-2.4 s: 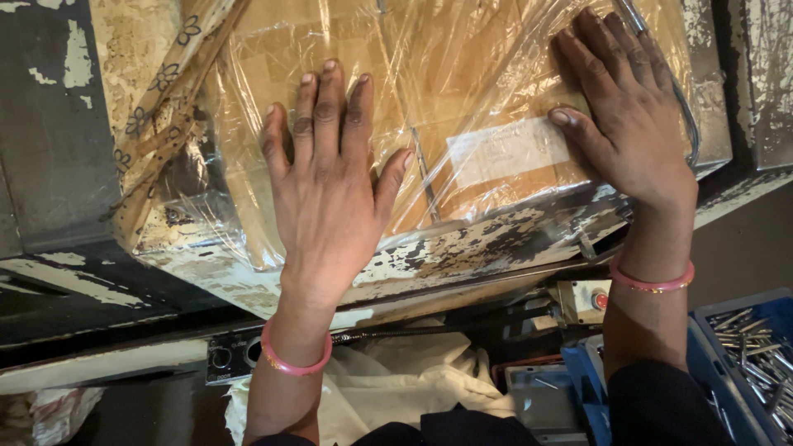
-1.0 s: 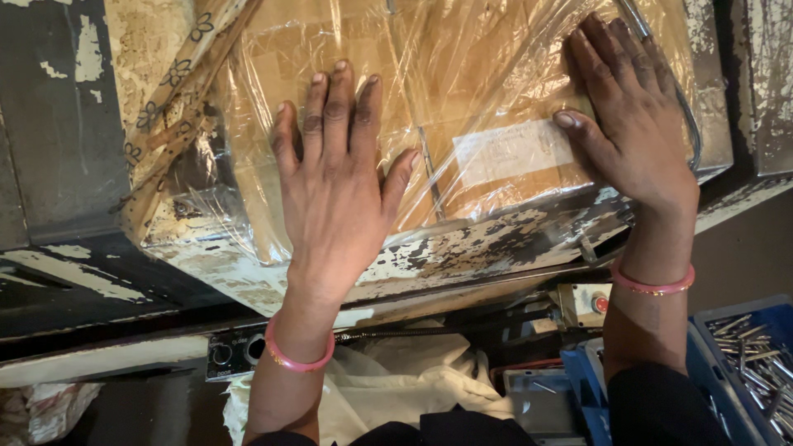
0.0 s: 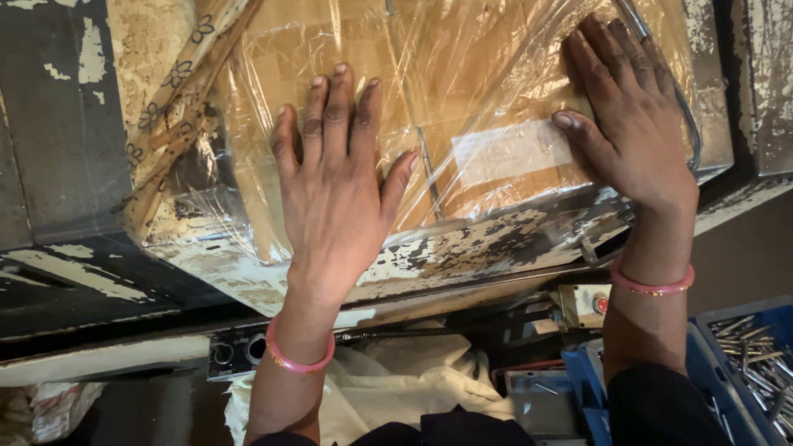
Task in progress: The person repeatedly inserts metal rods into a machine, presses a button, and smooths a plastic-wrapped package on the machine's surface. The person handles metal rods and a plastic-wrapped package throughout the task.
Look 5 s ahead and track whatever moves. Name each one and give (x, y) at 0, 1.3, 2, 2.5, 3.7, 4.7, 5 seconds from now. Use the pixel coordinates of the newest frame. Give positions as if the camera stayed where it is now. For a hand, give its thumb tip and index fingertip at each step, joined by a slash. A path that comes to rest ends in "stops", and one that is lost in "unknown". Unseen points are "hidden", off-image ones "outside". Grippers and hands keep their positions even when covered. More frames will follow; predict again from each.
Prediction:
sliding machine door with plastic-wrapped cardboard cover: (420, 128) (420, 128) (420, 128) (420, 128) (398, 213) (141, 186) (123, 175)
metal rod: hidden hidden hidden hidden (617, 314) (390, 127) (391, 73)
left hand: (415, 153)/(369, 83) (416, 153)/(368, 82) (347, 154)/(305, 108) (466, 253)/(461, 210) (563, 232)/(546, 242) (325, 296)/(322, 304) (326, 309)/(324, 307)

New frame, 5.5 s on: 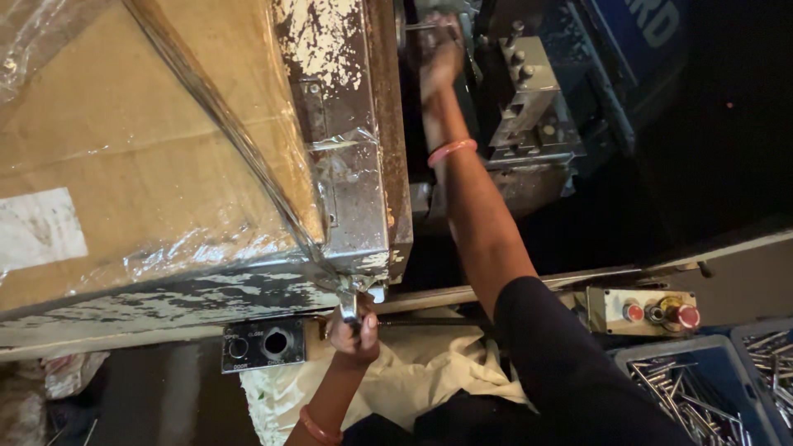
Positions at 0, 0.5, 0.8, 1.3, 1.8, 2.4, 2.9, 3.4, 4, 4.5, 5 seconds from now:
sliding machine door with plastic-wrapped cardboard cover: (180, 167) (189, 165) (193, 168) (197, 171) (187, 229) (187, 229) (187, 229) (187, 229) (187, 229) (313, 225) (425, 233)
metal rod: (429, 45) (431, 66) (427, 52) (417, 27) hidden hidden hidden hidden hidden hidden hidden
left hand: (369, 313)/(368, 311) (366, 317)/(365, 310) (362, 320)/(362, 314) (365, 320)/(366, 317) (360, 343)/(343, 323) (246, 354)/(226, 369) (228, 358)/(240, 367) (236, 364)/(231, 370) (296, 344)/(281, 323) (356, 302)/(288, 272) (448, 302)/(409, 258)
right hand: (440, 11)/(445, 3) (436, 13)/(427, 18) (436, 10)/(425, 16) (414, 22)/(407, 16) (414, 39)/(405, 31) (482, 40)/(458, 40) (437, 24)/(426, 25) (422, 28)/(415, 29) (412, 35)/(409, 44) (517, 200)/(522, 194) (614, 276)/(636, 264)

